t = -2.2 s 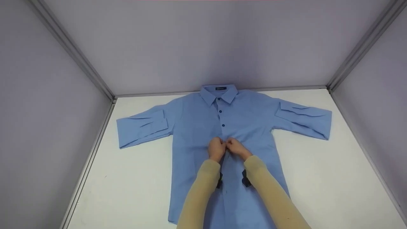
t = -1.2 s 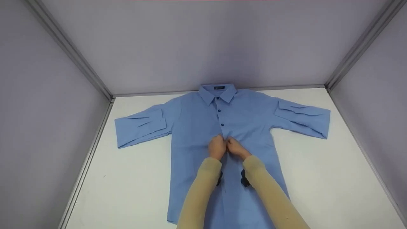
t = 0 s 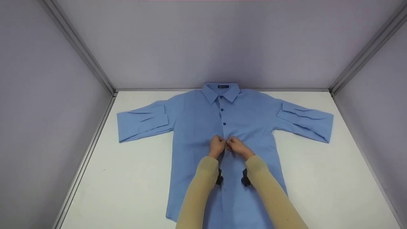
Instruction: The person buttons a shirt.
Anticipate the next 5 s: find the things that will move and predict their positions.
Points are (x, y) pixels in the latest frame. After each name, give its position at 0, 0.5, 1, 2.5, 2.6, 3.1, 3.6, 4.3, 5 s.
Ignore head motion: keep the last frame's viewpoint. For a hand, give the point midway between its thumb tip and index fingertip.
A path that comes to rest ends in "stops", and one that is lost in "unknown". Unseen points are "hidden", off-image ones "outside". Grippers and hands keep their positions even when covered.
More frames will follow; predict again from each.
left hand: (223, 142) (221, 142) (222, 141) (223, 142) (222, 143) (220, 151) (221, 161) (221, 172) (226, 176)
right hand: (228, 142) (228, 143) (228, 142) (226, 143) (226, 143) (225, 144) (226, 147) (228, 167) (233, 175)

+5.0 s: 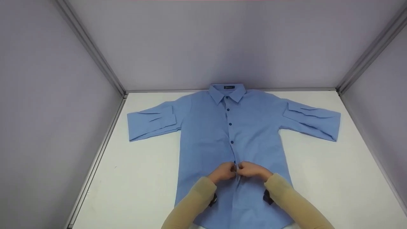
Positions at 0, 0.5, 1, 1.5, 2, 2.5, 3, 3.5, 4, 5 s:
left hand: (233, 174) (233, 180) (233, 165) (234, 161) (228, 161) stops
right hand: (240, 172) (244, 178) (242, 174) (239, 162) (239, 162) (239, 160) (238, 160) (236, 160) stops

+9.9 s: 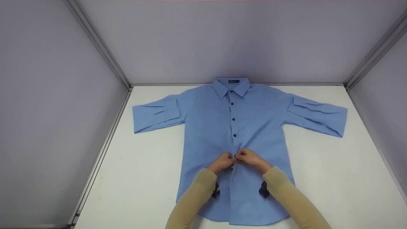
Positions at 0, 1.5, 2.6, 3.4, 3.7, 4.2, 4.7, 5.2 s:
left hand: (232, 161) (234, 181) (234, 183) stops
right hand: (237, 158) (243, 180) (251, 178) (244, 180) (243, 180) (241, 179) (240, 182) (239, 183)

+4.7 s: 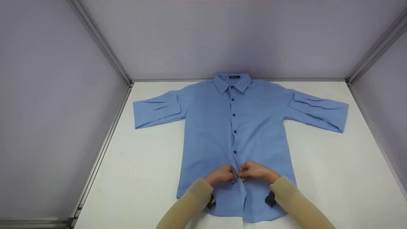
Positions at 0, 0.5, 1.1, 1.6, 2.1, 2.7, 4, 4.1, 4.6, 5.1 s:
left hand: (232, 179) (233, 179) (232, 177) (232, 177) (234, 176) (229, 176) (230, 176) (230, 176) (231, 179) (232, 194)
right hand: (240, 177) (238, 178) (236, 175) (236, 175) (236, 175) (236, 176) (237, 175) (237, 175) (237, 175) (241, 190)

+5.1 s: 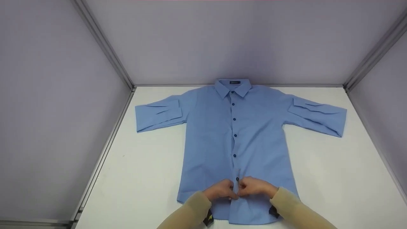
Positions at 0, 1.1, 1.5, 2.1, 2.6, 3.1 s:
left hand: (233, 197) (203, 202) (189, 205) (179, 203) (188, 186) (200, 146)
right hand: (242, 193) (266, 200) (285, 212) (297, 206) (283, 189) (271, 144)

